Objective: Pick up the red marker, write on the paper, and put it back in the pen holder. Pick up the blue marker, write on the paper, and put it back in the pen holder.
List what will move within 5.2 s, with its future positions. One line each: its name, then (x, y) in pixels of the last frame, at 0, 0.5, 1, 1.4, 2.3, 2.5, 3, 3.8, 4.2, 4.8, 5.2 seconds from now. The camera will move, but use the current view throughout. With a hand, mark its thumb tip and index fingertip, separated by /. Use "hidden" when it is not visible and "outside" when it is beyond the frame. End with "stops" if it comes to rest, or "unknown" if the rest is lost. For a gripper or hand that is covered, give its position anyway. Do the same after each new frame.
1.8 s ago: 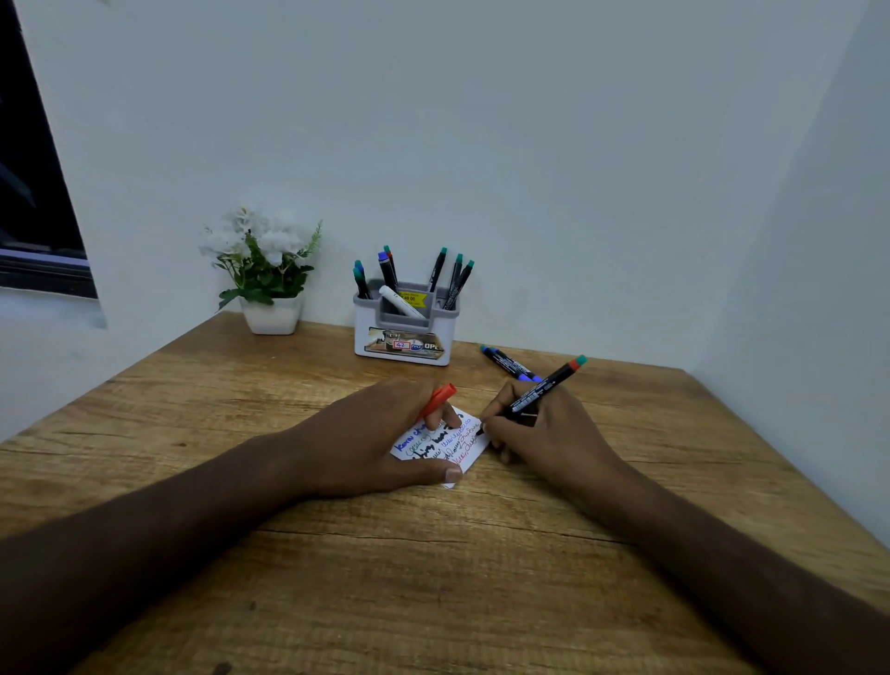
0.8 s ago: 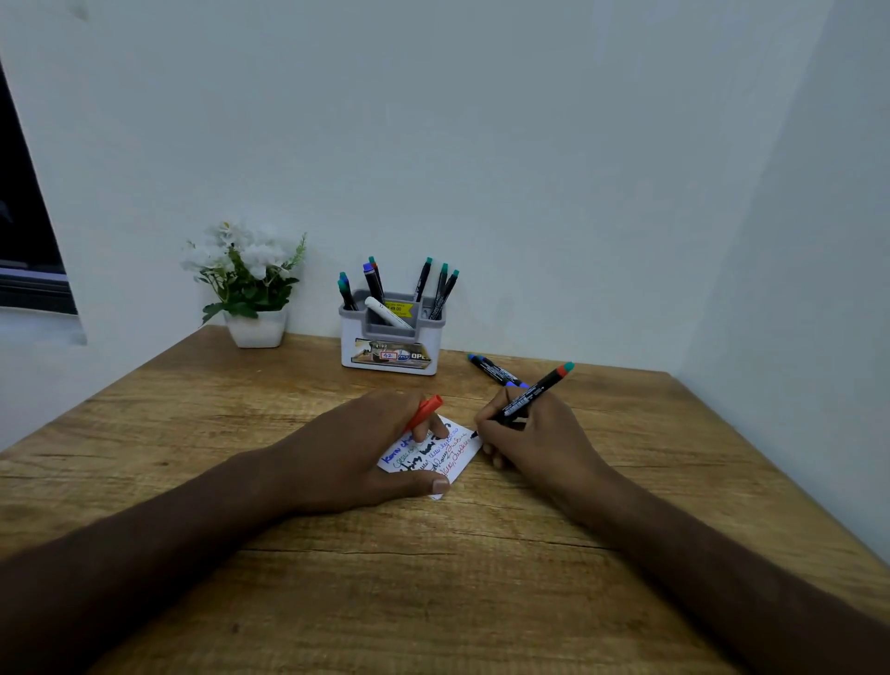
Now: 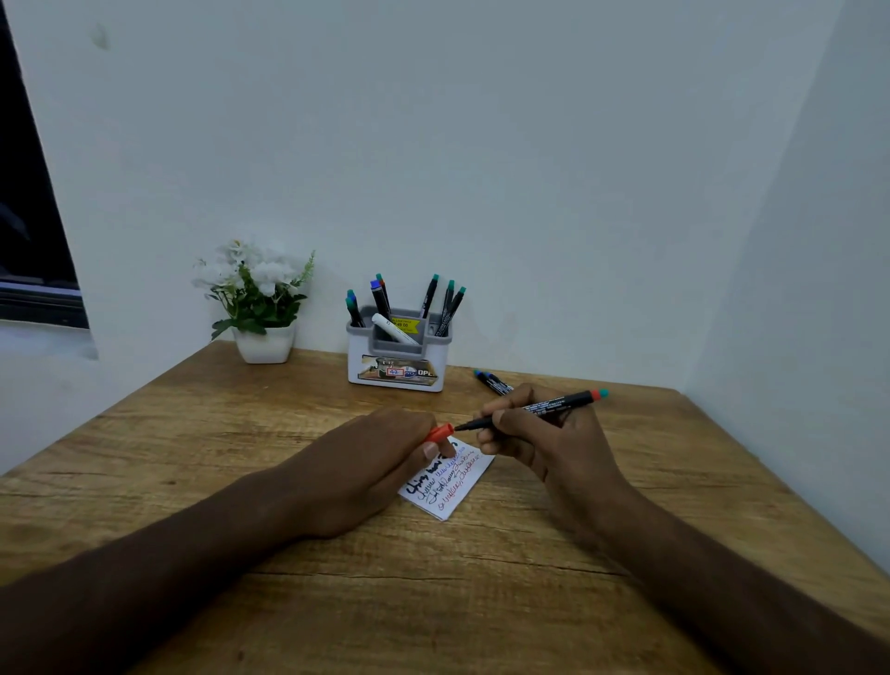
red marker: (537, 411) (512, 410) (487, 416) (447, 370) (359, 312) (356, 313) stops
blue marker: (508, 392) (508, 392) (508, 392) (508, 392) (508, 392) (508, 392) (511, 400) (509, 405) (488, 413) (533, 377) (520, 408)
small white paper with writing: (446, 477) (446, 477) (446, 477) (446, 477) (438, 466) (438, 467) (439, 462) (430, 465) stops
blue marker cap: hidden hidden hidden (532, 410) (532, 410) (532, 410) (529, 415) (456, 433) (441, 428) (437, 417) (420, 428)
left hand: (441, 446)/(443, 461) (442, 450)/(443, 456) (439, 444)/(434, 446) (441, 412)/(446, 396) (376, 267)/(351, 298) (403, 289)/(396, 273) (440, 461)/(455, 429) (459, 446)/(468, 429) (447, 428)/(443, 452) (442, 421)/(453, 446) (442, 473)/(425, 462)
right hand: (497, 418)/(490, 418) (472, 425)/(477, 417) (473, 396)/(429, 413) (445, 421)/(439, 383) (443, 462)/(437, 448) (440, 463)/(433, 449) (521, 426)/(522, 410) (479, 420)/(481, 411) (476, 412)/(452, 414) (536, 364)/(499, 380) (479, 408)/(469, 429)

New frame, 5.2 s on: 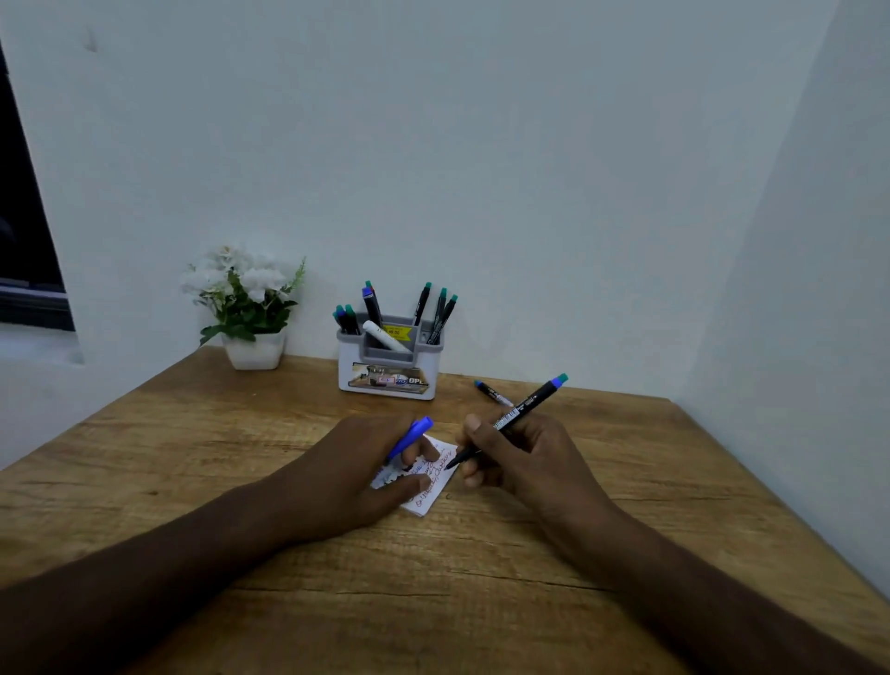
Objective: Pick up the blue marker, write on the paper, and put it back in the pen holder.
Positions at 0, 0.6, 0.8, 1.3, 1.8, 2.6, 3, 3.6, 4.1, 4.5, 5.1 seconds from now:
blue marker: (510, 419) (480, 445) (481, 444) (487, 440) (489, 436) (489, 435) (496, 430) (499, 424) (517, 420) (521, 398) (516, 400)
left hand: (432, 484)/(414, 473) (430, 478)/(420, 467) (432, 481)/(418, 467) (430, 481)/(417, 462) (428, 481)/(415, 467) (430, 482)/(414, 466) (428, 481)/(417, 466) (430, 484)/(416, 466) (426, 482)/(421, 464) (424, 445)/(424, 466) (426, 445)/(425, 469)
right hand: (469, 419)/(459, 440) (436, 484)/(432, 484) (437, 481)/(434, 480) (447, 480)/(441, 479) (453, 477)/(445, 476) (452, 470)/(447, 469) (456, 465)/(451, 465) (459, 460)/(457, 459) (480, 445)/(468, 440) (489, 405)/(477, 412) (481, 406)/(470, 413)

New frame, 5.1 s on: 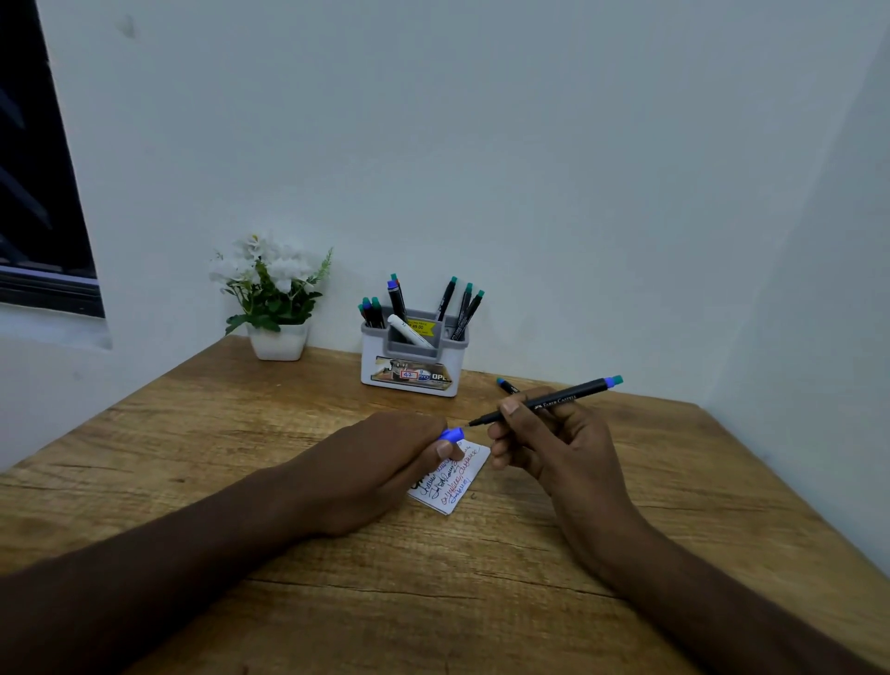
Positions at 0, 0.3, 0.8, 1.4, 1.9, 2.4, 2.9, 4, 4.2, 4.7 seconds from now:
blue marker: (548, 401) (525, 412) (506, 422) (438, 376) (398, 259) (370, 232) (372, 306) stops
blue marker: (506, 387) (506, 387) (506, 387) (506, 387) (506, 387) (506, 387) (506, 387) (537, 394) (528, 413) (509, 423)
blue marker cap: (452, 436) (451, 439) (456, 439) (435, 422) (412, 307) (383, 274) hidden hidden hidden hidden
blue marker cap: (560, 427) (560, 427) (560, 427) (560, 427) (560, 427) (560, 427) (560, 427) (560, 424) (479, 442) (459, 439)
left hand: (454, 444)/(452, 468) (454, 446)/(447, 468) (456, 445)/(444, 461) (449, 429)/(456, 407) (413, 281)/(403, 267) (381, 235)/(363, 236) (394, 237)/(365, 273) (457, 465)/(478, 431) (478, 455)/(486, 430) (467, 440)/(462, 442)
right hand: (511, 406)/(498, 413) (487, 422)/(475, 425) (485, 394)/(444, 391) (450, 429)/(447, 386) (443, 490)/(436, 469) (447, 494)/(440, 469) (448, 492)/(440, 470) (546, 419)/(535, 388) (499, 432)/(502, 419) (500, 420)/(467, 422)

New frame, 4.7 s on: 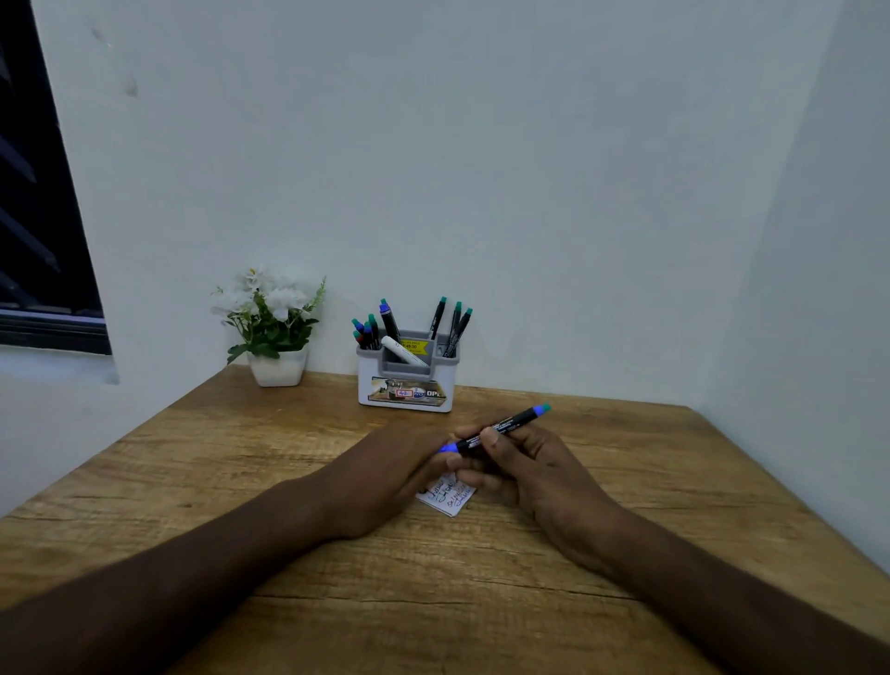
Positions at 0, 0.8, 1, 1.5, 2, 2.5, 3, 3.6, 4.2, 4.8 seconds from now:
blue marker: (495, 431) (545, 408) (536, 417) (533, 431) (527, 435) (526, 434) (531, 430) (532, 428) (535, 424) (545, 417)
left hand: (458, 451)/(456, 454) (467, 497)/(480, 459) (467, 498)/(473, 461) (469, 503)/(474, 452) (467, 504)/(476, 450) (470, 505)/(476, 458) (466, 505)/(458, 461) (468, 507)/(451, 477) (466, 507)/(460, 460) (462, 488)/(458, 465)
right hand: (486, 430)/(456, 434) (521, 401)/(500, 422) (494, 445)/(493, 444) (494, 467)/(489, 462) (487, 457)/(484, 460) (488, 452)/(488, 460) (490, 444)/(492, 457) (492, 444)/(494, 448) (498, 442)/(498, 443) (512, 436)/(510, 428)

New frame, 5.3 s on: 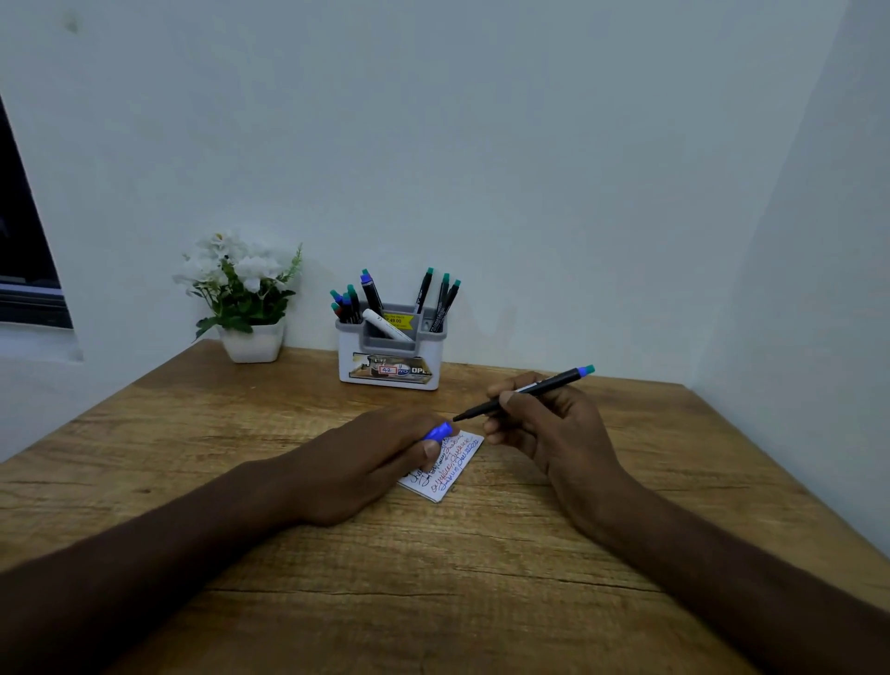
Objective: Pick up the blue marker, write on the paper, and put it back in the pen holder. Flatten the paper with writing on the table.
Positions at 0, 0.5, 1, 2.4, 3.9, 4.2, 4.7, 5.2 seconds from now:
blue marker: (526, 392) (502, 404) (486, 410) (427, 278) (425, 306) stops
small white paper with writing: (439, 465) (439, 465) (439, 465) (417, 458) (423, 464) (426, 460) (429, 455) (433, 441)
blue marker cap: (438, 433) (441, 435) (441, 440) (435, 317) hidden hidden hidden hidden
left hand: (435, 441)/(440, 457) (440, 443)/(461, 440) (442, 443)/(462, 439) (432, 289)/(418, 298) (404, 472)/(414, 418) (404, 464)/(409, 417) (400, 458)/(400, 405) (403, 448)/(395, 396)
right hand: (507, 399)/(492, 398) (474, 414)/(472, 416) (450, 417)/(456, 429) (439, 488)/(419, 460) (463, 458)/(447, 422) (456, 454)/(470, 413) (452, 461)/(470, 416) (446, 446)/(478, 413)

